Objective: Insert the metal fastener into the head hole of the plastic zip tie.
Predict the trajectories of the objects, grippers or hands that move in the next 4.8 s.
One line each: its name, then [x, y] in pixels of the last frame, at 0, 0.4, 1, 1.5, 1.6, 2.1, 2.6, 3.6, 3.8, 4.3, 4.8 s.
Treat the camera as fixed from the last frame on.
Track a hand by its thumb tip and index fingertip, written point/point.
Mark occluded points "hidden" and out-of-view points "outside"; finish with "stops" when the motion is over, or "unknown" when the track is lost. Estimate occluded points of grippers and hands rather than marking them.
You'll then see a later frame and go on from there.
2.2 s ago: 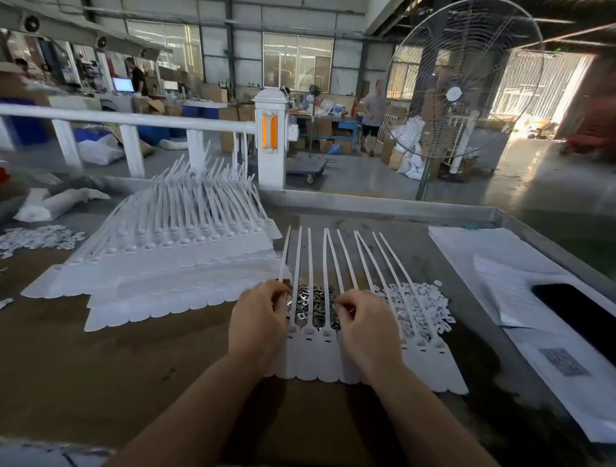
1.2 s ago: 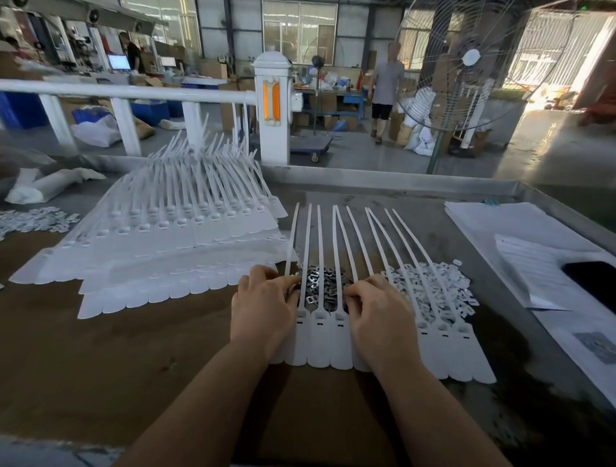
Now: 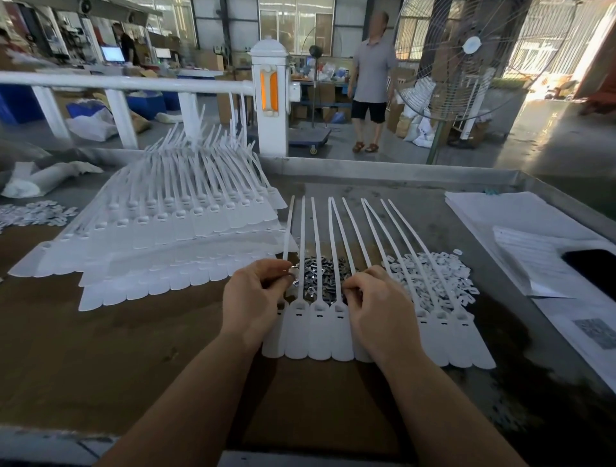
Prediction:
small metal fastener: [292, 272] [295, 274] [297, 272] [298, 293] [301, 300] [301, 304] stops
left hand: [290, 276]/[293, 262] [289, 274]/[295, 269] [290, 269]/[300, 267] [294, 287]/[300, 289] [296, 293]/[302, 295] [302, 299]/[303, 296] [292, 300]/[306, 305] [306, 283]/[306, 279] [309, 279]/[312, 275] [311, 279]/[311, 275] [303, 278]/[311, 266]

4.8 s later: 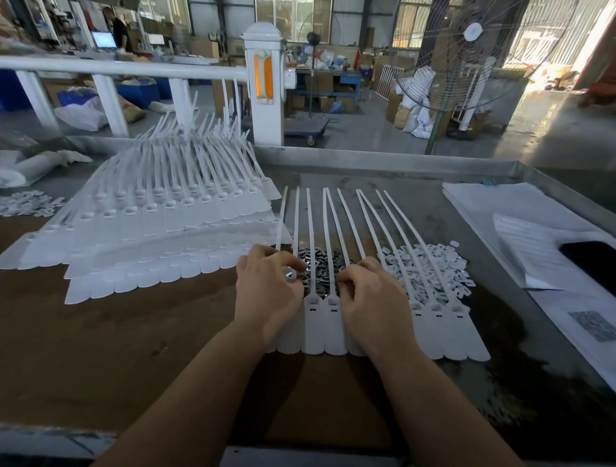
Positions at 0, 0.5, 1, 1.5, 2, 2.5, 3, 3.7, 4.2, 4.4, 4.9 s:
small metal fastener: hidden hidden hidden hidden hidden [322, 273] [318, 293] [316, 298] [314, 299] [314, 299] [313, 306]
left hand: [296, 272]/[304, 260] [292, 271]/[288, 260] [291, 272]/[292, 265] [294, 273]/[291, 263] [295, 273]/[292, 265] [296, 272]/[293, 264] [295, 274]/[294, 265] stops
right hand: [341, 278]/[338, 278] [321, 286]/[317, 279] [324, 280]/[318, 284] [324, 274]/[324, 258] [318, 270]/[320, 258] [323, 268]/[321, 265] [317, 289]/[317, 290] [316, 290]/[314, 288] [325, 295]/[311, 295] [324, 293]/[310, 294] [313, 297]/[314, 298]

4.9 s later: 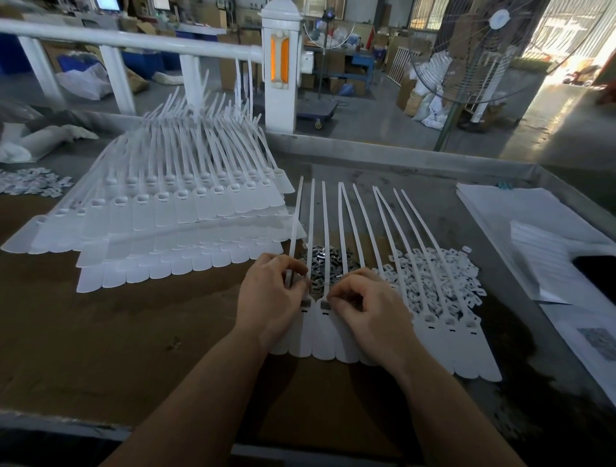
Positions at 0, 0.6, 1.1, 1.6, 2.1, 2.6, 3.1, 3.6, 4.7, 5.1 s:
small metal fastener: hidden hidden hidden [358, 273] [354, 288] [346, 307] stops
right hand: [327, 295]/[327, 297] [347, 282]/[339, 275] [332, 270]/[334, 266] [358, 270]/[354, 271] [356, 286]/[352, 271] [346, 302]/[346, 305] [350, 294]/[345, 293] [356, 270]/[352, 264] [353, 269]/[355, 267] [353, 266]/[354, 258]

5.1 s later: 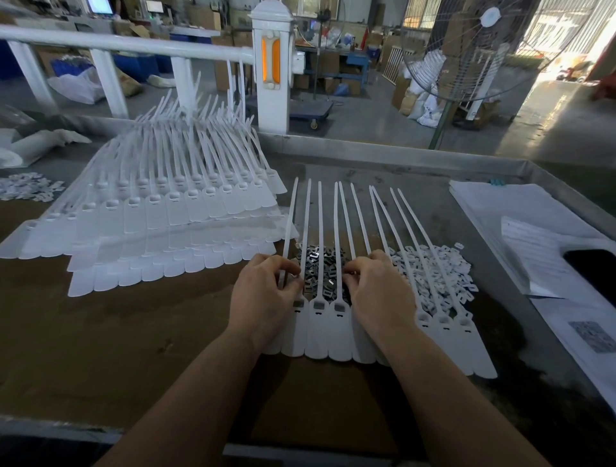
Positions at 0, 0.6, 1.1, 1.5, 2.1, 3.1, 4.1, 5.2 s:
right hand: [344, 265]/[346, 257] [362, 265]/[355, 258] [362, 280]/[357, 268] [368, 277]/[359, 267] [364, 281]/[359, 274] [349, 273]/[348, 270] [362, 278]/[356, 271] [349, 266]/[348, 266]

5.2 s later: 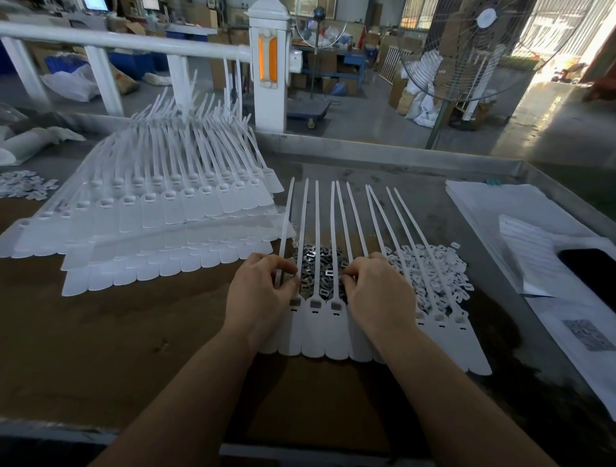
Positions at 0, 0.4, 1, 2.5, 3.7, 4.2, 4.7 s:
small metal fastener: hidden [361, 273] [356, 303] [358, 307] hidden hidden [356, 309]
small metal fastener: hidden hidden hidden hidden hidden [334, 253] [381, 278]
right hand: [346, 265]/[345, 265] [362, 269]/[357, 268] [357, 297]/[357, 301] [360, 298]/[356, 302] [326, 261]/[323, 258] [336, 243]/[334, 244] [386, 274]/[377, 274]

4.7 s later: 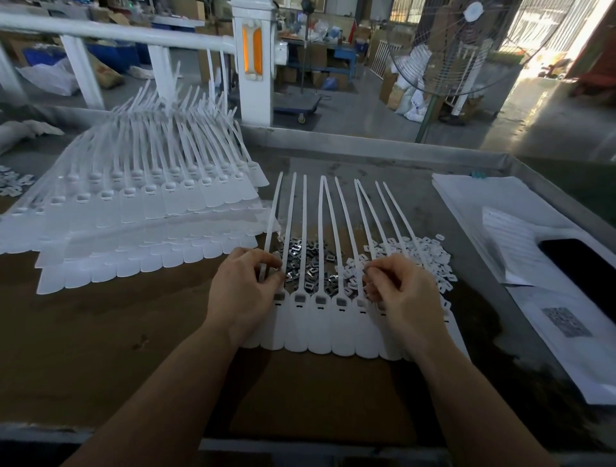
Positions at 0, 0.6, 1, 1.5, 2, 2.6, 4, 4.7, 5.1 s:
small metal fastener: [366, 271] [369, 272] [364, 276] [364, 275] [363, 277] [363, 292] [363, 302] hidden hidden
right hand: [371, 266]/[361, 266] [374, 267]/[365, 268] [362, 277]/[361, 267] [366, 276]/[360, 271] [364, 278]/[360, 267] [362, 290]/[360, 291] [365, 294]/[358, 294] [303, 267]/[301, 262] [307, 269]/[305, 265]

